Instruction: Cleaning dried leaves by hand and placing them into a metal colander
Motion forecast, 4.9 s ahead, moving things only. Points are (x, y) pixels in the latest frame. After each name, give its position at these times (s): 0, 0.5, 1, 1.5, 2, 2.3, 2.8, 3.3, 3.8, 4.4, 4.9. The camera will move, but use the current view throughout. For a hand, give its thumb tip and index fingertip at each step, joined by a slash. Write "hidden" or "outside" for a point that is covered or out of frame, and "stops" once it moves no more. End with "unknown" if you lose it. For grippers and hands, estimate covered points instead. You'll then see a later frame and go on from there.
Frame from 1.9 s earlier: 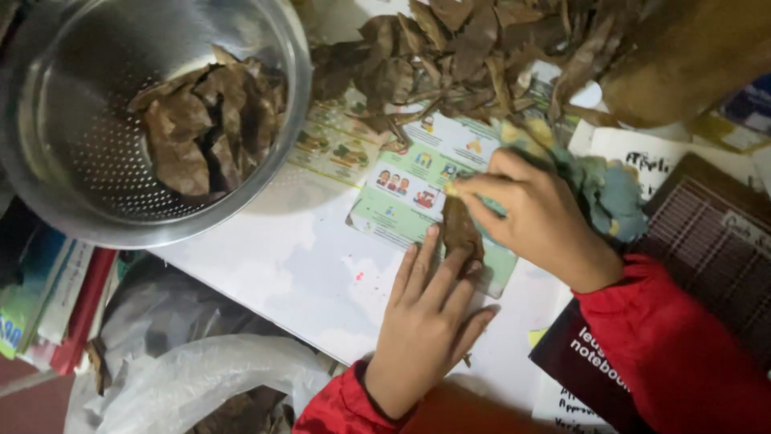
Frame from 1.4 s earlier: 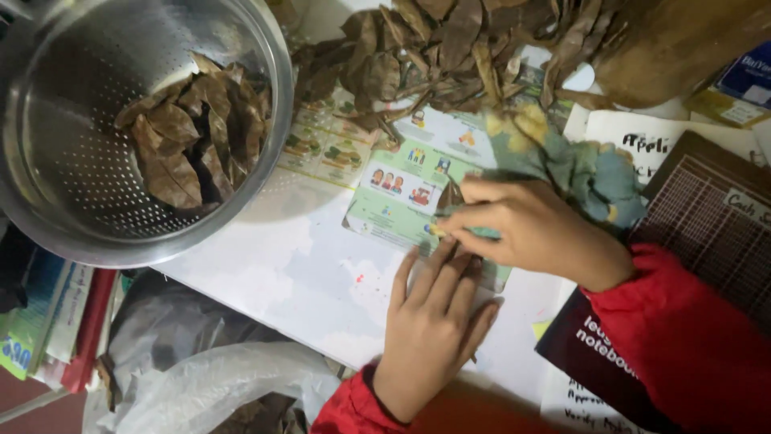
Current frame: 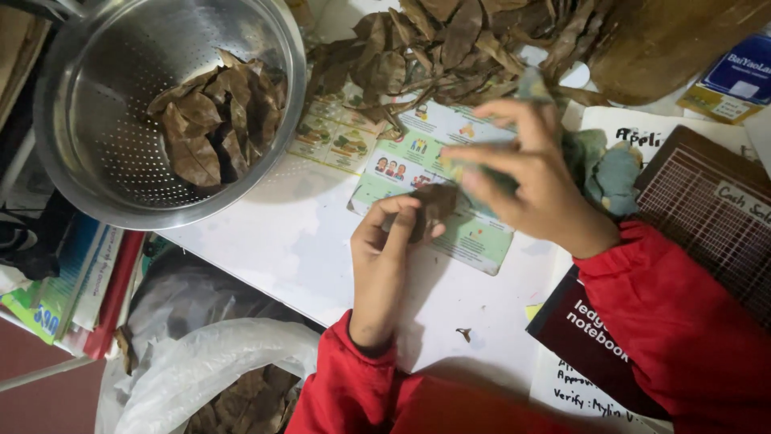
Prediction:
green and yellow cloth: (584, 154) (571, 155) (569, 151) (565, 153) (546, 147) (532, 152) (526, 160) (523, 160) (516, 172) (517, 168) (515, 159)
dried brown leaf: (431, 207) (433, 203) (433, 190) (441, 205) (429, 212) (429, 211) (430, 200) (435, 193) (432, 198) (432, 205) (429, 208)
left hand: (410, 209)/(420, 207) (423, 222)/(423, 213) (425, 218)/(433, 198) (441, 231)/(437, 194) (446, 231)/(431, 185) (425, 236)/(421, 186) (435, 237)/(424, 185) (439, 241)/(423, 185) (422, 240)/(424, 187) (434, 262)/(423, 187) (423, 232)/(422, 189)
right hand: (464, 176)/(448, 152) (447, 204)/(455, 181) (455, 179)/(450, 158) (449, 196)/(452, 177) (449, 218)/(438, 211) (435, 201)/(431, 198) (424, 228)/(430, 234) (415, 240)/(407, 233) (427, 266)/(417, 265) (430, 257)/(426, 257) (436, 267)/(435, 267)

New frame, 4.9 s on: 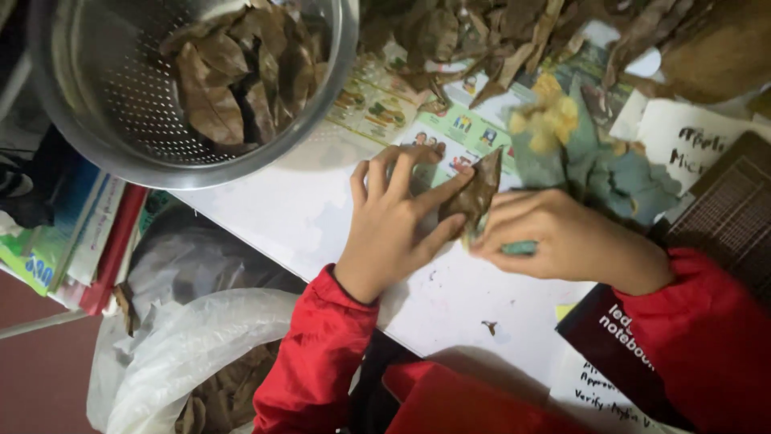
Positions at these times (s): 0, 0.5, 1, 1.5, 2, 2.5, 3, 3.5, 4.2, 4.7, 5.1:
green and yellow cloth: (584, 151) (625, 149) (618, 143) (612, 147) (648, 139) (651, 143) (659, 146) (656, 142) (644, 144) (644, 143) (628, 135)
dried brown leaf: (472, 193) (470, 196) (474, 192) (466, 197) (456, 191) (424, 165) (246, 56) (258, 69) stops
small dried brown leaf: hidden hidden hidden hidden hidden hidden hidden hidden (449, 152) (475, 196) (476, 193)
left hand: (465, 219)/(471, 172) (473, 222)/(471, 170) (475, 226)/(469, 215) (465, 222)/(470, 209) (450, 228)/(461, 217) (425, 200)/(439, 175) (252, 37)/(198, 11) (561, 31)/outside (478, 140)/(487, 127) (465, 240)/(478, 215) (465, 258)/(466, 224)
right hand: (476, 258)/(475, 257) (507, 158)/(494, 150) (490, 190)/(481, 186) (477, 200)/(478, 206) (522, 145)/(513, 141) (520, 155)/(514, 150) (526, 155)/(518, 151) (528, 158)/(525, 155) (527, 151)/(524, 134) (508, 180)/(496, 185) (507, 173)/(488, 167)

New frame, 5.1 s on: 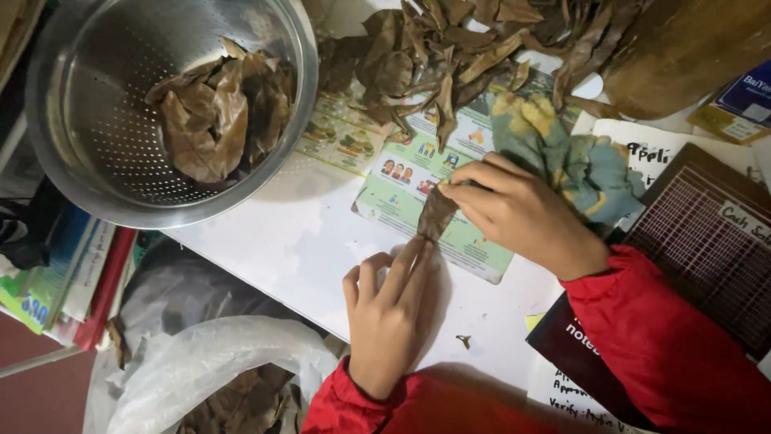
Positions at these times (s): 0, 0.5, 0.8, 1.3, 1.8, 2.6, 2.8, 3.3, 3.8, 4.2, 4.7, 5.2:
green and yellow cloth: (564, 154) (560, 154) (537, 163) (528, 172) (533, 167) (536, 164) (538, 161) (559, 151) (587, 164) (546, 160) (531, 172) (535, 167)
small dried brown leaf: (436, 213) (440, 211) (438, 205) (440, 205) (440, 203) (430, 216) (405, 219) (423, 204) (450, 203) (439, 200) (443, 195) (444, 194)
left hand: (429, 274)/(428, 243) (427, 273)/(424, 241) (429, 276)/(423, 242) (442, 279)/(427, 253) (442, 285)/(426, 264) (427, 270)/(423, 279) (428, 265)/(424, 281) (438, 228)/(415, 224) (423, 221)/(422, 209) (429, 254)/(429, 245) (438, 267)/(429, 242) (428, 266)/(421, 239)
right hand: (462, 193)/(445, 189) (468, 175)/(449, 174) (447, 229)/(429, 216) (433, 241)/(423, 241) (442, 228)/(431, 229) (427, 222)/(415, 217) (450, 213)/(428, 204) (465, 163)/(456, 162) (506, 137)/(498, 136) (437, 212)/(435, 218) (428, 231)/(422, 229) (439, 228)/(430, 218)

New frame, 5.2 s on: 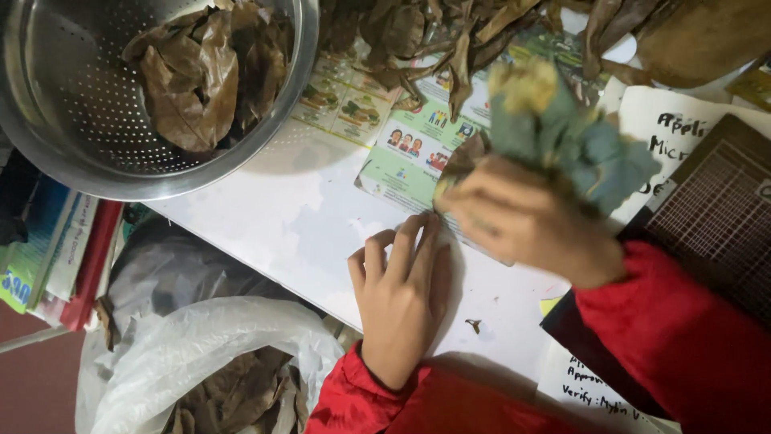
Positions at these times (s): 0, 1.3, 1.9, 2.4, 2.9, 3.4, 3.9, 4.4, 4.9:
green and yellow cloth: (564, 139) (591, 105) (603, 116) (622, 116) (633, 112) (639, 114) (637, 116) (675, 139) (651, 123)
curled dried brown leaf: hidden hidden hidden hidden hidden hidden outside (439, 104) (500, 187)
left hand: (440, 248)/(433, 218) (430, 256)/(437, 215) (426, 243)/(430, 229) (441, 213)/(430, 216) (228, 153)/(219, 153) outside outside (505, 105)/(482, 88) (494, 176)/(492, 173)
right hand: (452, 206)/(443, 196) (498, 131)/(480, 124) (472, 185)/(494, 187) (513, 132)/(511, 134) (517, 131)/(511, 134) (521, 134)/(518, 137) (520, 133)/(527, 136) (544, 128)/(536, 105) (507, 168)/(506, 169)

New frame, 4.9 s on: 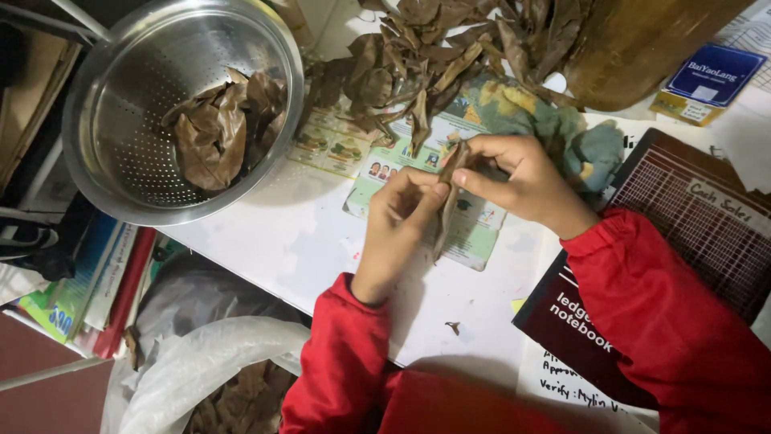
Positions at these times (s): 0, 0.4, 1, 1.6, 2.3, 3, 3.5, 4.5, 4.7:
green and yellow cloth: (548, 130) (536, 139) (538, 133) (533, 129) (523, 136) (531, 134) (536, 140) (520, 146) (514, 149)
curled dried brown leaf: (449, 193) (426, 174) (427, 182) (423, 175) (418, 178) (422, 197) (432, 201) (427, 205) (425, 199)
left hand: (446, 186)/(445, 184) (422, 180)/(423, 183) (423, 182)/(427, 183) (416, 180)/(421, 182) (404, 178)/(406, 171) (428, 212)/(422, 181) (439, 242)/(422, 189) (438, 238)/(414, 177) (438, 236)/(412, 173)
right hand: (449, 175)/(449, 176) (439, 176)/(436, 155) (431, 191)/(441, 178) (426, 183)/(429, 168) (426, 187)/(420, 180) (440, 180)/(439, 189) (465, 157)/(454, 146) (442, 189)/(431, 188) (431, 226)/(422, 221)

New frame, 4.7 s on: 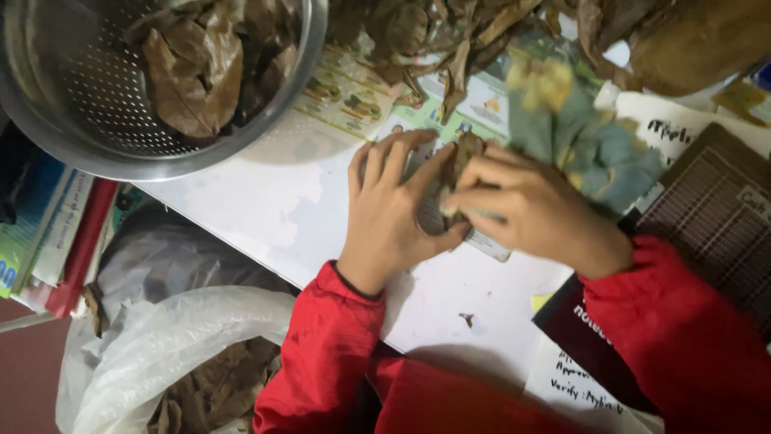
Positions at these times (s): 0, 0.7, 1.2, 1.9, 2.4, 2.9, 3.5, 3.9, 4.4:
green and yellow cloth: (578, 133) (581, 125) (591, 121) (585, 117) (578, 132) (561, 152) (568, 143) (566, 153) (589, 144)
left hand: (469, 223)/(451, 145) (469, 229)/(451, 146) (470, 225)/(476, 187) (473, 223)/(460, 173) (480, 250)/(456, 172) (482, 264)/(450, 159) (485, 266)/(449, 157) (477, 254)/(452, 159) (487, 248)/(460, 184)
right hand: (460, 210)/(451, 203) (466, 177)/(457, 175) (477, 176)/(459, 163) (496, 202)/(473, 191) (493, 206)/(461, 196) (470, 244)/(450, 247) (486, 219)/(463, 217) (461, 250)/(459, 253) (486, 159)/(460, 148)

